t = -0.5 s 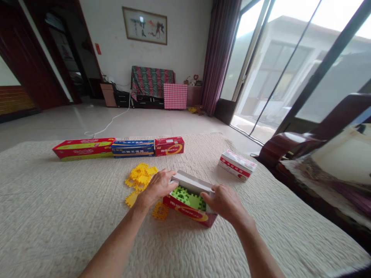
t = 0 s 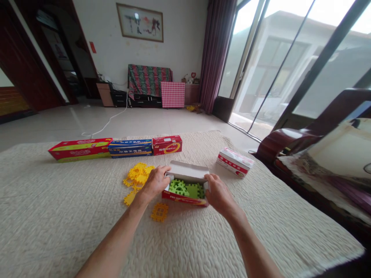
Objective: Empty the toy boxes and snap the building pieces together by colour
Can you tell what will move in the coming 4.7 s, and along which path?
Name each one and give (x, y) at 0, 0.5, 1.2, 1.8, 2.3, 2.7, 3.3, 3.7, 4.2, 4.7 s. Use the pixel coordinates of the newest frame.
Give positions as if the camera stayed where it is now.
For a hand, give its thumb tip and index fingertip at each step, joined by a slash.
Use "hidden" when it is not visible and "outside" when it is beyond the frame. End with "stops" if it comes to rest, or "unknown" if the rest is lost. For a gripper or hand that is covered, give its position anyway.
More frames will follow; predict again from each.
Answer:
red cardboard box with yellow swirl: (187, 189) (185, 191) (148, 164) (140, 160) (132, 152) (131, 149) (181, 172) (189, 181) stops
bunch of green building pieces: (187, 189) (186, 189) (148, 169) (142, 176) (136, 181) (127, 188) stops
left hand: (167, 177)/(172, 170) (163, 181)/(169, 176) (126, 167)/(129, 158) (116, 166)/(116, 158) (110, 159)/(110, 151) (109, 157)/(109, 148) (158, 170)/(163, 161) (169, 170)/(168, 166) (164, 171)/(165, 165) (170, 173)/(166, 162)
right hand: (212, 190)/(203, 180) (209, 185)/(203, 177) (170, 170)/(166, 163) (163, 167)/(158, 161) (156, 159)/(152, 153) (155, 156)/(151, 150) (204, 173)/(202, 162) (210, 179)/(213, 173) (213, 178)/(207, 177) (213, 181)/(211, 170)

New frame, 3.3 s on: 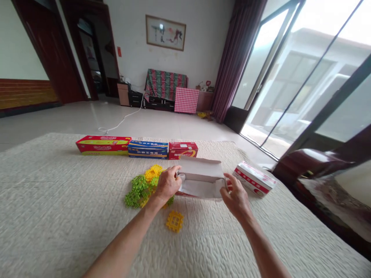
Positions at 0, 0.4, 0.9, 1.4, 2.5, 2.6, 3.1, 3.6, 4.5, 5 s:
red cardboard box with yellow swirl: (199, 182) (210, 193) (213, 195) (213, 195) (213, 199) stops
left hand: (176, 177)/(182, 168) (187, 178)/(186, 174) (181, 178)/(182, 172) (187, 181)/(183, 169) (186, 181)/(186, 177) (188, 183)/(186, 177) (187, 184)/(185, 177) (190, 188)/(188, 181) stops
right hand: (224, 187)/(223, 175) (231, 194)/(233, 189) (235, 194)/(228, 192) (233, 196)/(231, 185) (230, 196)/(226, 189) (230, 196)/(226, 189) (228, 197)/(225, 189) (229, 199)/(226, 190) (231, 201)/(226, 193) (227, 198)/(226, 193)

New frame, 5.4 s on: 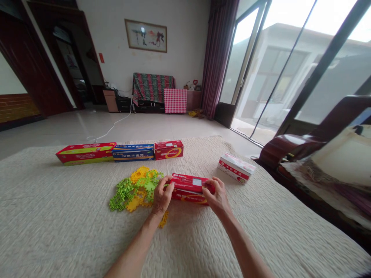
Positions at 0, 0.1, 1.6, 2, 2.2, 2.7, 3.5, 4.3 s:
red cardboard box with yellow swirl: (190, 189) (190, 189) (190, 187) (194, 154) (200, 145) (197, 150) (202, 151) (202, 151)
red cardboard box with yellow swirl: (169, 150) (169, 150) (169, 150) (169, 150) (169, 150) (169, 150) (173, 152) (170, 178)
left hand: (172, 183)/(174, 179) (173, 184)/(175, 179) (178, 187)/(179, 177) (183, 156)/(184, 149) (190, 145)/(192, 141) (187, 148)/(190, 147) (173, 154)/(175, 144) (166, 181)/(174, 166)
right hand: (205, 188)/(205, 183) (205, 187)/(205, 183) (209, 194)/(201, 183) (207, 156)/(199, 148) (212, 145)/(204, 138) (209, 150)/(203, 144) (186, 156)/(183, 146) (183, 188)/(182, 176)

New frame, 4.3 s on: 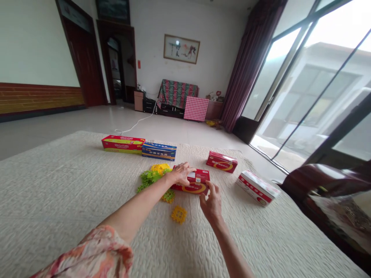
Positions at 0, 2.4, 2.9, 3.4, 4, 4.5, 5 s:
red cardboard box with yellow swirl: (191, 181) (186, 186) (186, 186) (186, 186) (187, 191) stops
left hand: (188, 183)/(196, 171) (172, 187)/(175, 173) unknown
right hand: (204, 193)/(205, 182) (202, 192)/(205, 177) (202, 193)/(206, 176) (203, 192)/(206, 176) (204, 190)/(206, 178) (204, 187)/(205, 179) (205, 186)/(206, 179)

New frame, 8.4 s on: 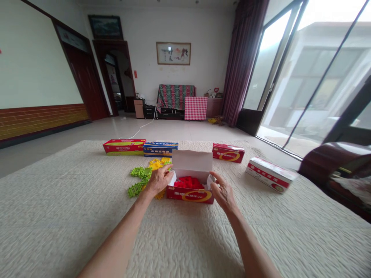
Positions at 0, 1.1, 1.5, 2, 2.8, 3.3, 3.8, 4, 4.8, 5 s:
red cardboard box with yellow swirl: (191, 184) (185, 181) (165, 161) (162, 158) (161, 156) (158, 151) (159, 146) (158, 140) (187, 205) (179, 201)
bunch of red building pieces: (189, 183) (168, 180) (142, 161) (138, 157) (138, 154) (134, 164) (130, 172) stops
left hand: (172, 172)/(173, 166) (163, 170)/(168, 161) (146, 157)/(148, 148) (141, 159)/(146, 146) (141, 158)/(140, 147) (139, 156)/(138, 146) (141, 150)/(141, 140) (140, 146)/(140, 135) (158, 198)/(163, 184) (155, 194)/(159, 180)
right hand: (214, 184)/(209, 172) (207, 184)/(204, 167) (183, 170)/(184, 154) (179, 163)/(181, 151) (178, 161)/(180, 154) (175, 157)/(178, 151) (174, 151)/(175, 144) (176, 147)/(177, 138) (214, 198)/(207, 184) (205, 195)/(200, 182)

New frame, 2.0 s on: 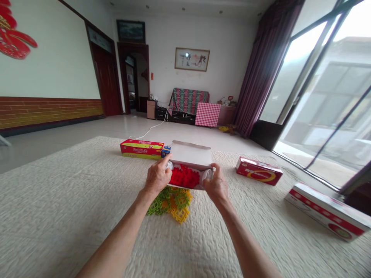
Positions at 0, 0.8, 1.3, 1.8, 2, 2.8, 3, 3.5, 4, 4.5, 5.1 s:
red cardboard box with yellow swirl: (189, 171) (189, 168) (185, 161) (184, 154) (186, 148) (230, 245) (215, 234) (207, 214) (208, 215) (209, 217) (205, 217)
bunch of red building pieces: (185, 177) (186, 173) (180, 187) (177, 200) stops
left hand: (166, 168)/(171, 154) (166, 168)/(166, 155) (163, 164)/(164, 153) (164, 157)/(166, 146) (165, 153)/(166, 140) (192, 228)/(194, 207) (185, 219)/(186, 199) (181, 202)/(180, 185) (169, 187)/(171, 182) (174, 190)/(176, 186) (179, 196)/(174, 178)
right hand: (208, 179)/(211, 165) (208, 177)/(211, 168) (204, 171)/(207, 164) (201, 163)/(203, 155) (205, 160)/(207, 149) (271, 243)/(253, 216) (251, 232)/(239, 210) (235, 211)/(231, 198) (254, 202)/(244, 195) (239, 206)/(238, 196) (235, 209)/(234, 191)

